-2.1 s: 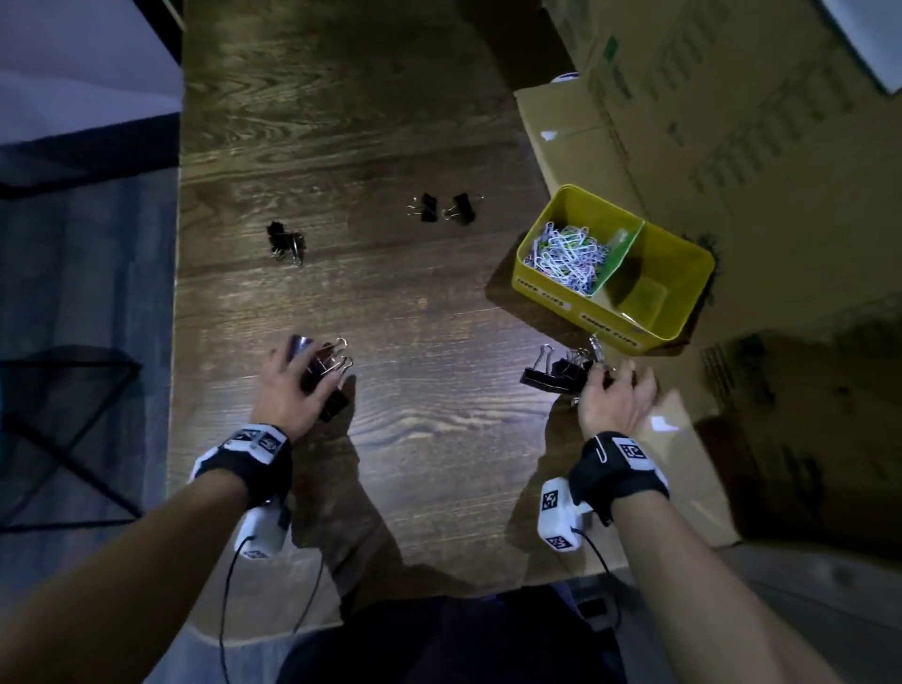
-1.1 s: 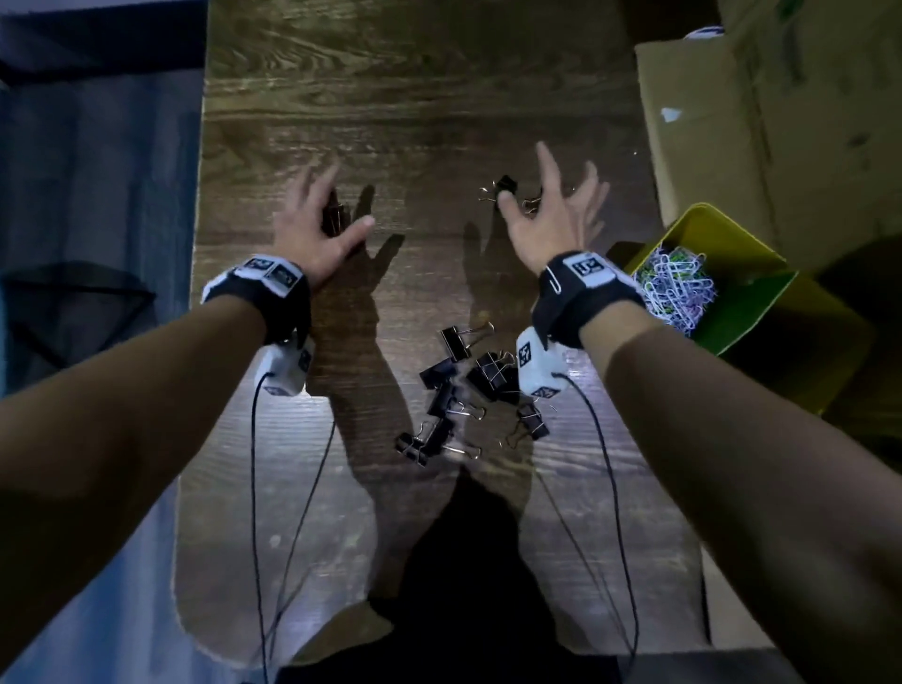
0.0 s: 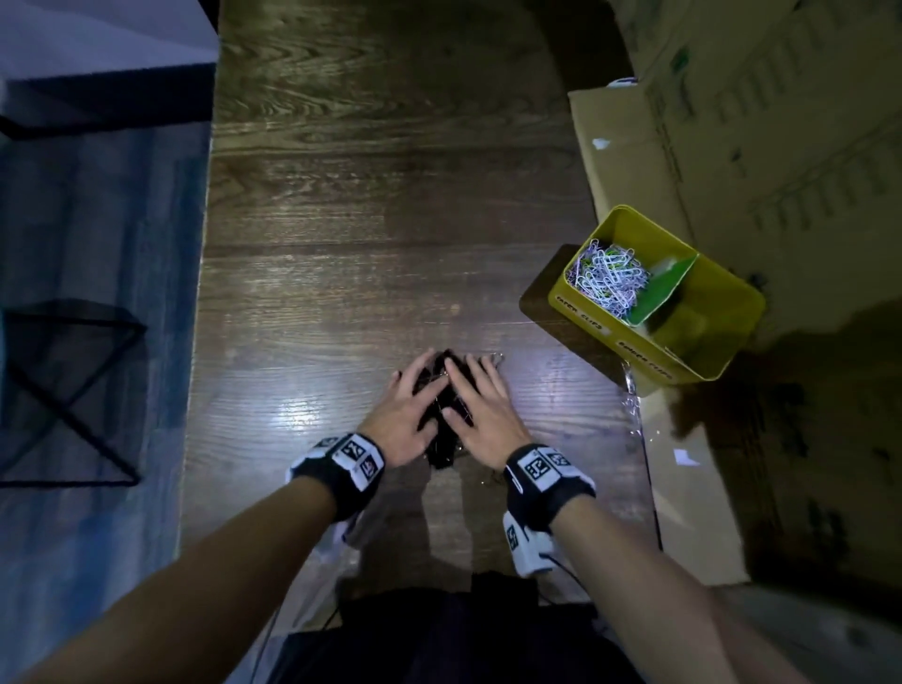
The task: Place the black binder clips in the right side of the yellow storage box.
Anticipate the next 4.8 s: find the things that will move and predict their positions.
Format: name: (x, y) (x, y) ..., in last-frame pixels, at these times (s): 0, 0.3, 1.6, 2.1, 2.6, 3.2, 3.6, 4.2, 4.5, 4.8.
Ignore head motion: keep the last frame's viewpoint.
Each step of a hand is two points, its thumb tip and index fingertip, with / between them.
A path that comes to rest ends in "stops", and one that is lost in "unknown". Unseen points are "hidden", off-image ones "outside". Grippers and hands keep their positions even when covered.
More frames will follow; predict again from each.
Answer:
yellow storage box: (655, 296) (655, 296) (655, 296) (655, 296) (655, 296) (655, 296) (655, 296) (650, 289) (585, 288) (490, 290)
handful of black binder clips: (443, 402) (456, 429) (442, 430) (421, 414) (492, 351) (762, 313) (642, 322) (508, 331) (456, 335) (456, 335)
handful of black binder clips: hidden hidden hidden hidden (475, 401) (507, 404) (533, 357) (695, 333) (421, 350) (421, 350)
left hand: (434, 421)/(449, 368) (447, 433)/(450, 403) (400, 376)/(385, 393) (408, 393)/(426, 368) (452, 405)/(455, 337) (513, 432)/(532, 392) (555, 335)/(558, 330) (727, 299)/(718, 291) (553, 340)/(563, 339) (402, 413)/(425, 412)
right hand: (445, 405)/(450, 357) (462, 421)/(473, 373) (459, 416)/(464, 414) (445, 415)/(441, 404) (495, 357)/(485, 353) (757, 280)/(742, 302) (731, 279)/(719, 288) (703, 359)/(703, 336) (649, 349)/(658, 308) (553, 341)/(583, 303)

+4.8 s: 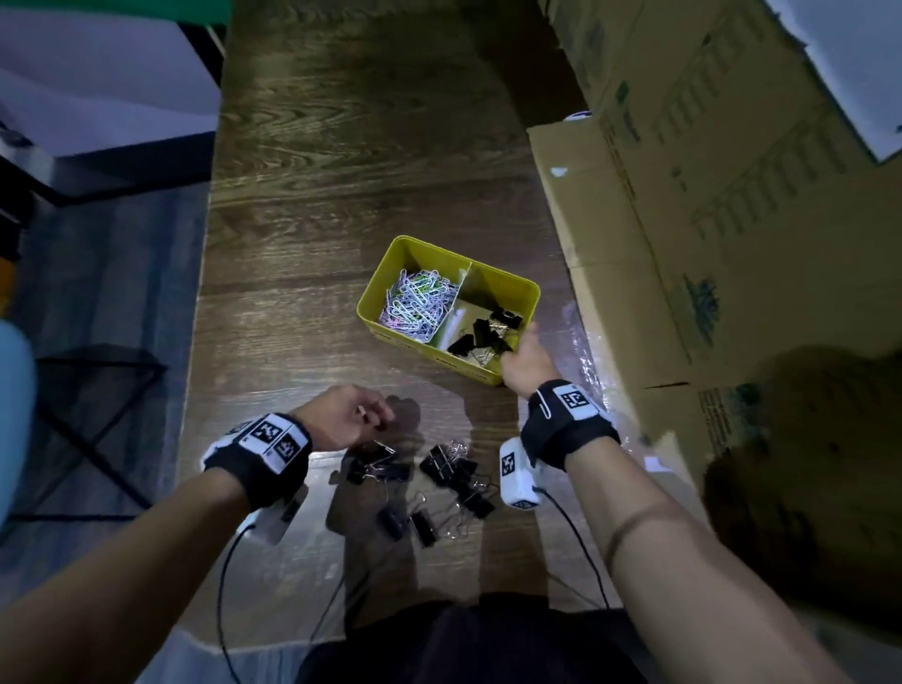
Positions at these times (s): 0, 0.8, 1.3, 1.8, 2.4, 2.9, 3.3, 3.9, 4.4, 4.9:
yellow storage box: (448, 309) (368, 327) stops
handful of black binder clips: (375, 464) (363, 450) (334, 444) (329, 423) (393, 381) (409, 408) (392, 422) (335, 425) (399, 339) (400, 355)
handful of black binder clips: (448, 467) (430, 459) (440, 435) (454, 416) (468, 365) (444, 387) (445, 414) (458, 353) (420, 337) (424, 354)
left hand: (368, 427)/(390, 425) (374, 463)/(375, 446) (331, 450)/(351, 412) (335, 405)/(345, 398) (386, 384)/(382, 363) (441, 414)/(428, 393) (405, 410)/(402, 415) (361, 433)/(353, 443) (397, 299)/(407, 311) (406, 481)/(422, 449)
right hand: (510, 353)/(540, 317) (422, 480)/(433, 431) (417, 449)/(437, 418) (432, 421)/(441, 409) (474, 346)/(437, 354) (441, 369)/(417, 369) (440, 355)/(439, 374) (444, 310)/(440, 326) (404, 296)/(417, 304) (455, 497)/(446, 443)

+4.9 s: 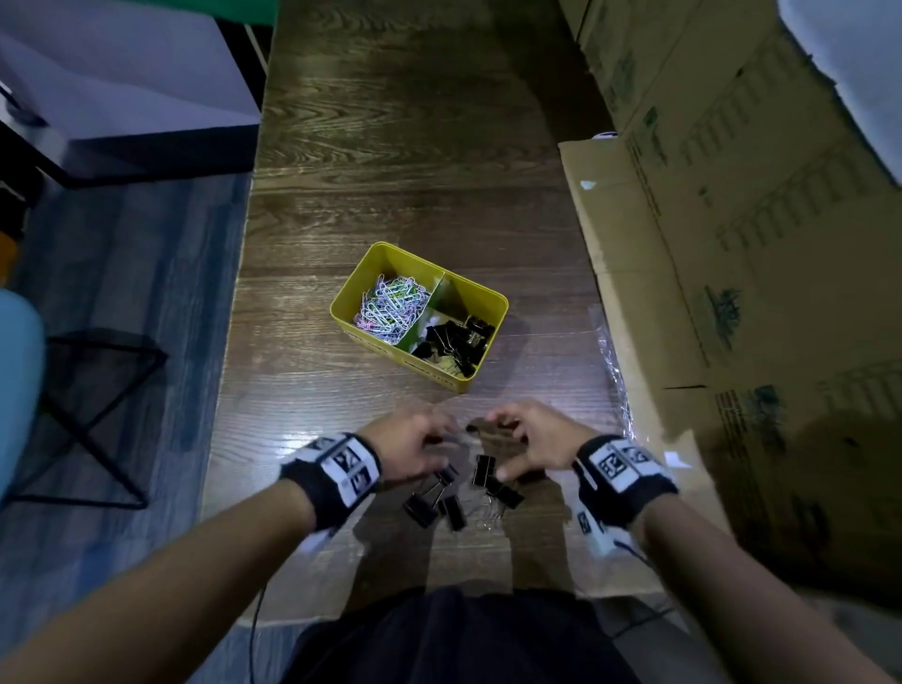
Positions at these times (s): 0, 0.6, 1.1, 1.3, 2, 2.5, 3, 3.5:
handful of large black binder clips: (435, 501) (435, 501) (441, 496) (446, 509) (425, 473) (447, 343) (442, 323) (441, 343)
handful of large black binder clips: (495, 482) (488, 440) (501, 470) (490, 482) (493, 461) (500, 313) (475, 324) (464, 343)
left hand: (448, 461)/(461, 433) (443, 428)/(446, 425) (452, 508)/(450, 458) (456, 549)/(469, 470) (441, 485)/(443, 460) (449, 330)/(456, 312) (456, 330)/(445, 296) (298, 480)/(305, 489)
right hand: (496, 477)/(484, 428) (478, 441)/(480, 422) (490, 504)/(488, 462) (487, 511)/(473, 461) (485, 477)/(478, 452) (473, 328)/(479, 297) (459, 338)/(468, 291) (397, 425)/(411, 415)

